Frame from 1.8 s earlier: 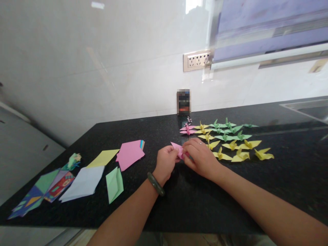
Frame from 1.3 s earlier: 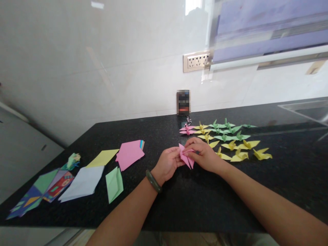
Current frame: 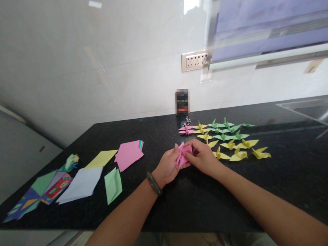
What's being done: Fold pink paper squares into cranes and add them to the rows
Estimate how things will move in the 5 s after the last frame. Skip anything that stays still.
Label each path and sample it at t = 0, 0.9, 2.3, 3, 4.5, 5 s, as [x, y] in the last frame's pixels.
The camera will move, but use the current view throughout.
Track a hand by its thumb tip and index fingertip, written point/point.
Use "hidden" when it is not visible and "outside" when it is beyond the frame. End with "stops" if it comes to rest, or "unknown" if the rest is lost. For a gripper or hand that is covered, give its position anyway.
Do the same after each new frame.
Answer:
left hand: [179, 144]/[189, 150] [184, 147]/[189, 156] [183, 148]/[185, 157] [184, 150]/[187, 153] [180, 146]/[184, 151] [182, 149]/[183, 146]
right hand: [186, 151]/[183, 149] [189, 145]/[185, 144] [191, 141]/[187, 147] [187, 150]/[187, 152] [181, 150]/[183, 149] [181, 153]/[185, 156]

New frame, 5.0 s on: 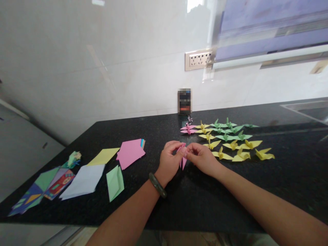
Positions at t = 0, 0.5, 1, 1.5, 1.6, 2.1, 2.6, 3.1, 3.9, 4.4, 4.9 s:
pink origami paper crane: [183, 154] [184, 157] [185, 155] [186, 155] [186, 155] [184, 158] [184, 158] [184, 159] stops
left hand: [184, 148]/[185, 146] [184, 148]/[186, 147] [184, 150]/[188, 149] [185, 151]/[188, 151] [184, 150]/[186, 149] [184, 149]/[185, 149] [184, 147]/[184, 150] [185, 148]/[186, 150] [186, 150]/[188, 155] stops
right hand: [183, 152]/[187, 155] [183, 153]/[186, 154] [190, 150]/[188, 152] [190, 148]/[189, 153] [189, 147]/[187, 152] [184, 150]/[184, 149] [185, 150]/[180, 148] [185, 151]/[181, 149] [187, 149]/[188, 153] [186, 147]/[188, 152] [186, 146]/[189, 150]

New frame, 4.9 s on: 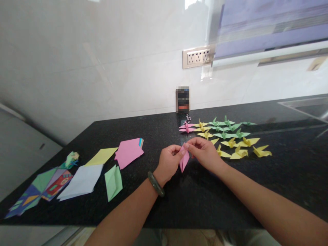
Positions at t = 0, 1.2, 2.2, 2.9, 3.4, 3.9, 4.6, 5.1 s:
pink origami paper crane: [184, 159] [180, 150] [179, 148] [181, 147] [183, 149] [185, 151] [184, 147] [184, 145]
left hand: [186, 149]/[186, 152] [181, 146]/[179, 148] [179, 145]/[178, 146] [184, 147]/[181, 145] [185, 148]/[185, 142] [185, 151]/[189, 142] [184, 149]/[180, 145] [182, 150]/[182, 148]
right hand: [184, 145]/[188, 148] [181, 158]/[187, 161] [179, 163]/[188, 165] [184, 148]/[184, 146] [186, 146]/[186, 148] [185, 146]/[187, 148] [186, 145]/[187, 145] [185, 150]/[184, 147]

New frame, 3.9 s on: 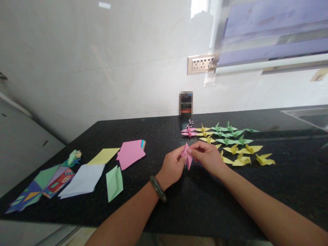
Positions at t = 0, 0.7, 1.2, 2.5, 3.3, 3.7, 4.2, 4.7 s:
pink origami paper crane: [188, 155] [187, 151] [187, 149] [187, 156] [188, 153] [187, 153] [187, 157] [186, 152]
left hand: [188, 155]/[192, 146] [187, 153]/[183, 149] [185, 154]/[185, 152] [183, 159]/[184, 161] [188, 155]/[192, 156] [186, 152]/[189, 155] [187, 153]/[188, 159] [190, 155]/[189, 153]
right hand: [187, 150]/[189, 152] [189, 149]/[190, 149] [188, 154]/[187, 151] [191, 157]/[189, 159] [188, 153]/[188, 153] [189, 149]/[190, 150] [188, 149]/[188, 146] [188, 150]/[188, 149]

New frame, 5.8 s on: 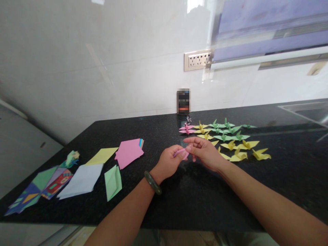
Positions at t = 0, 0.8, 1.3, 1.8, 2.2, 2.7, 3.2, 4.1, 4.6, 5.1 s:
pink origami paper crane: [183, 152] [182, 153] [183, 149] [177, 150] [176, 147] [182, 147] [180, 152] [181, 152] stops
left hand: [187, 152]/[187, 156] [183, 147]/[183, 155] [181, 147]/[180, 153] [170, 138]/[170, 145] [179, 144]/[179, 150] [182, 146]/[180, 150] [181, 150]/[179, 153] [185, 148]/[185, 156] [184, 148]/[185, 157] [186, 150]/[186, 159]
right hand: [186, 148]/[185, 144] [185, 147]/[188, 151] [186, 147]/[189, 152] [182, 154]/[186, 158] [179, 157]/[183, 160] [182, 150]/[186, 154] [185, 156]/[182, 157] [186, 153]/[184, 157] [185, 152]/[186, 158] [185, 152]/[189, 158]

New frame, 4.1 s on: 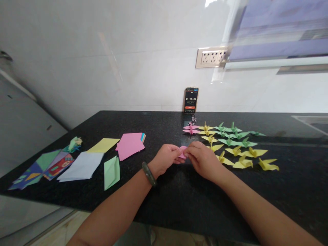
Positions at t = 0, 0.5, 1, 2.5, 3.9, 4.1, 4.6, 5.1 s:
pink origami paper crane: [182, 152] [183, 153] [184, 153] [186, 144] [182, 150] [182, 150] [182, 153] [183, 158]
left hand: [187, 148]/[186, 156] [187, 148]/[187, 157] [189, 149]/[188, 159] [187, 149]/[187, 149] [186, 152]/[185, 154] [184, 150]/[185, 153] [184, 150]/[185, 156] [189, 155]/[187, 162]

